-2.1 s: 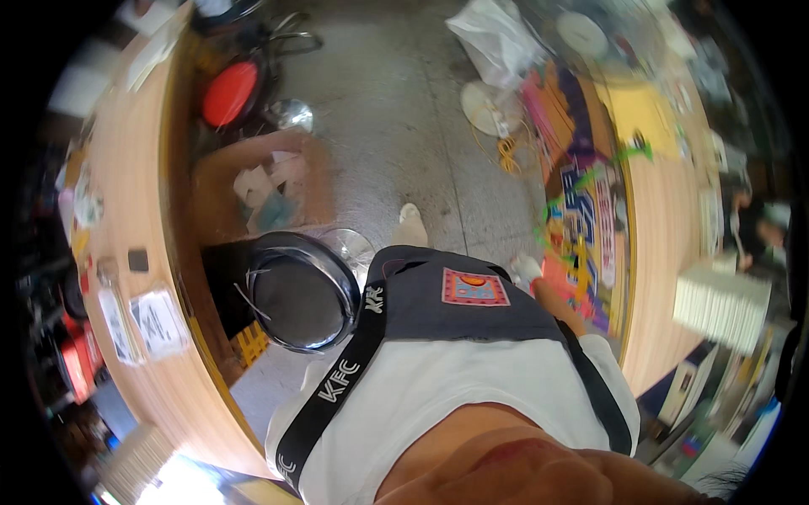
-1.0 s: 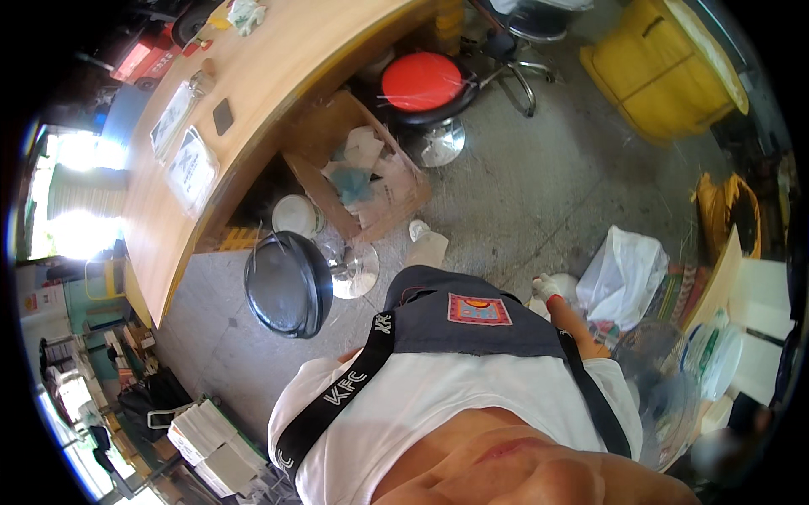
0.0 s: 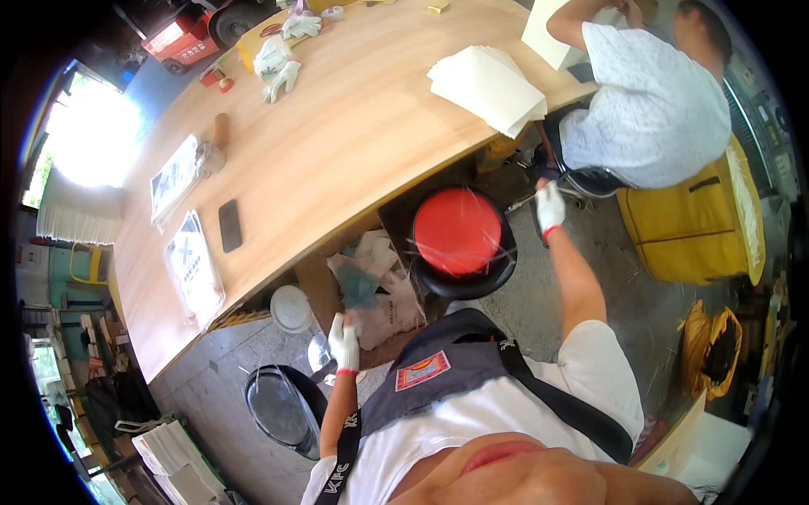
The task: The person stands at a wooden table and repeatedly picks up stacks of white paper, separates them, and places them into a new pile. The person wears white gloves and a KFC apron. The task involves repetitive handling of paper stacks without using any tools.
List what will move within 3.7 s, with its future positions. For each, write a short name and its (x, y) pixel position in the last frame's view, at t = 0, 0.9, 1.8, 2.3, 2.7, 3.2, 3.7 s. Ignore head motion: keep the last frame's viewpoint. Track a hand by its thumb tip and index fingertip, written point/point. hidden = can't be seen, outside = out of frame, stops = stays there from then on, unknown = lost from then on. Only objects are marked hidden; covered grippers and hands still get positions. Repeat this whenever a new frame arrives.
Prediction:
fanned stack of cream paper: (488, 88) (481, 99) (315, 181) (298, 189) (285, 196) (274, 202) (273, 211)
left hand: (351, 323)/(354, 317) (467, 124)/(466, 120) (300, 225)/(300, 218) (264, 250)/(260, 245) (261, 242)/(254, 230) (252, 241)/(241, 228) (169, 322)/(164, 298)
right hand: (541, 186)/(542, 189) (531, 104)/(530, 99) (355, 173)/(376, 153) unknown

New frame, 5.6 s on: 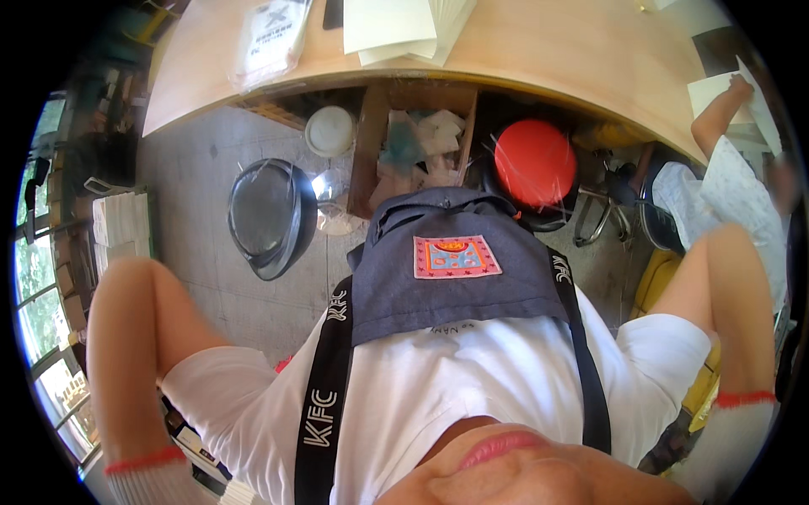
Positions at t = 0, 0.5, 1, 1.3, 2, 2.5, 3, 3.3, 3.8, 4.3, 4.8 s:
fanned stack of cream paper: (758, 107) (758, 107) (758, 107) (758, 107) (758, 107) (700, 83) (677, 92) (654, 88) outside outside (384, 7)

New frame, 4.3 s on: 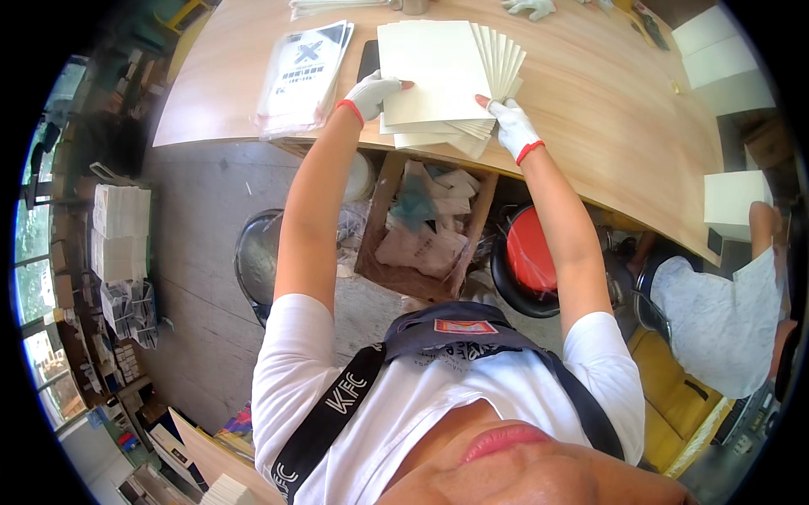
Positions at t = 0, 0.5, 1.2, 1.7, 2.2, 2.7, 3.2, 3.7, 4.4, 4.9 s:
black swivel stool: (263, 263) (263, 263) (263, 263) (263, 263) (277, 266) (297, 258) (294, 267) (291, 267) (285, 274) hidden
left hand: (410, 81)/(408, 78) (303, 169)/(282, 154) (319, 325)/(301, 316) (350, 399)/(347, 397) (291, 383)/(290, 379) (286, 385)/(289, 384) (188, 287)/(189, 282) (193, 191)/(193, 180) (238, 131)/(244, 112) (230, 138)/(239, 122)
right hand: (479, 98)/(485, 96) (561, 156)/(552, 150) (418, 284)/(417, 282) (383, 324)/(387, 327) (274, 279)/(267, 264) (281, 258)/(279, 237) (276, 255)/(276, 246) (273, 228)/(280, 213) (272, 234)/(277, 220) (332, 269)/(343, 275)

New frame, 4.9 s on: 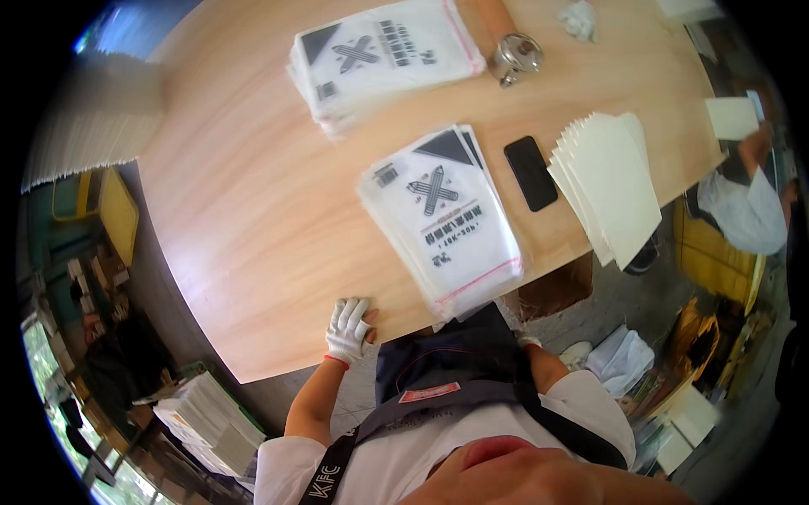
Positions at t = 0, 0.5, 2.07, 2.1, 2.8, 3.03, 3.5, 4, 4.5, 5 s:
thin bundle of cream paper: hidden hidden (622, 178) (625, 184) (514, 276) (511, 273) (516, 294) (512, 304) (462, 263) (476, 233)
clear printed plastic bag: (442, 220) (442, 220) (452, 218) (450, 215) (443, 217) (446, 222) (454, 247) (445, 227) (451, 253) (479, 244)
left hand: (373, 330)/(374, 311) (371, 329)/(374, 313) (442, 265)/(440, 249) (439, 264)/(437, 247) (423, 265)/(428, 254) (425, 268)/(439, 255) (437, 293)/(449, 284) (473, 279)/(456, 262) (461, 280)/(463, 268) (482, 296)/(487, 287)
right hand: (509, 338)/(513, 333) (517, 314)/(519, 313) (636, 234)/(635, 227) (637, 237)/(637, 228) (557, 304)/(552, 285) (553, 306)/(552, 290) (554, 327)/(549, 313) (545, 336)/(538, 329) (503, 311)/(497, 301) (499, 287)/(493, 293)

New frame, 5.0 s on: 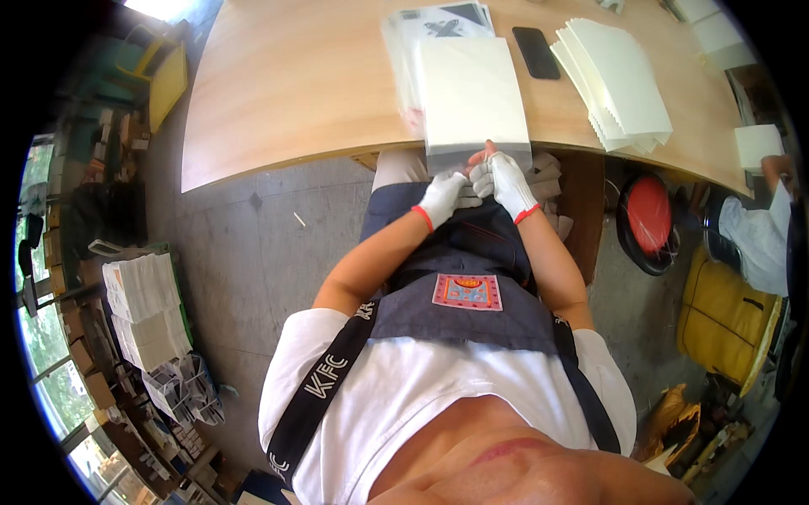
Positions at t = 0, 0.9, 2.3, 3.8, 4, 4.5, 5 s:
thin bundle of cream paper: (471, 93) (467, 99) (450, 105) (301, 101) stops
clear printed plastic bag: (471, 101) (467, 108) (450, 105) (301, 101) stops
thin bundle of cream paper: hidden hidden (631, 93) (497, 162) (505, 146) (502, 139) (476, 142)
clear printed plastic bag: (436, 28) (436, 28) (436, 28) (444, 57) (445, 53) (449, 50) (457, 84)
left hand: (463, 175)/(471, 172) (414, 170)/(410, 162) (426, 166)/(429, 162) (420, 100)/(426, 83) (412, 94)/(418, 86) (431, 113)/(422, 79) (450, 163)/(467, 157)
right hand: (483, 151)/(476, 161) (572, 207)/(572, 206) (625, 147)/(614, 149) (554, 183)/(545, 170) (547, 189)/(544, 174) (532, 189)/(525, 183) (497, 189)/(492, 183)

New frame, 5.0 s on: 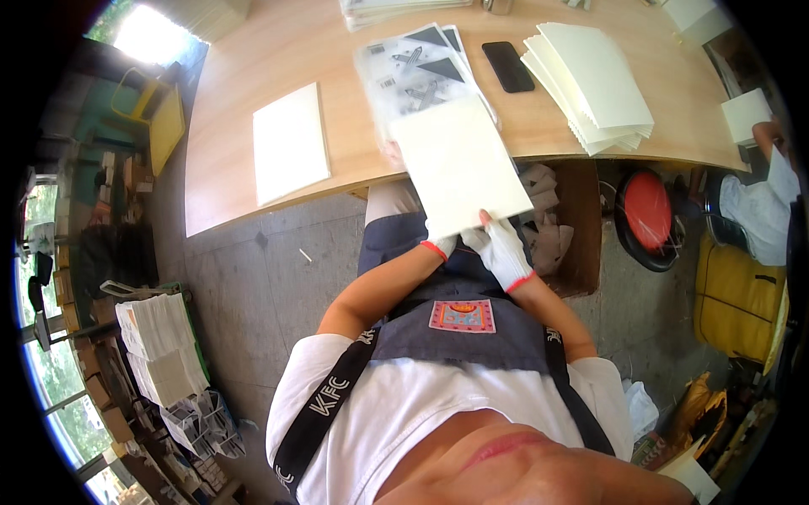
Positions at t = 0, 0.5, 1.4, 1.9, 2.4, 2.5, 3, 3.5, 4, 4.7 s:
thin bundle of cream paper: (460, 165) (444, 113) (438, 123) (437, 125) (426, 135) (401, 130) (286, 144) stops
clear printed plastic bag: (432, 111) (446, 123) (440, 133) (437, 125) (426, 135) (401, 130) (286, 144) stops
thin bundle of cream paper: hidden hidden hidden hidden (597, 79) (597, 79) (597, 74) (600, 81) (607, 91) (485, 167)
clear printed plastic bag: hidden (406, 64) (406, 64) (406, 64) (406, 64) (406, 64) (406, 64) (406, 64) (423, 92) (419, 89)
left hand: (439, 190)/(455, 182) (453, 193)/(458, 192) (402, 197)/(405, 202) (409, 190)/(399, 193) (379, 174)/(384, 180) (347, 170)/(355, 174) (251, 189)/(255, 188) (329, 149)/(323, 137) (405, 134)/(410, 116) (397, 129)/(410, 120)
right hand: (484, 210)/(479, 204) (464, 162)/(461, 160) (571, 186)/(568, 189) (493, 170)/(496, 164) (559, 147)/(551, 152) (596, 138)/(589, 140) (613, 126)/(608, 118) (639, 143)/(630, 140) (629, 147)/(626, 139) (532, 209)/(531, 192)

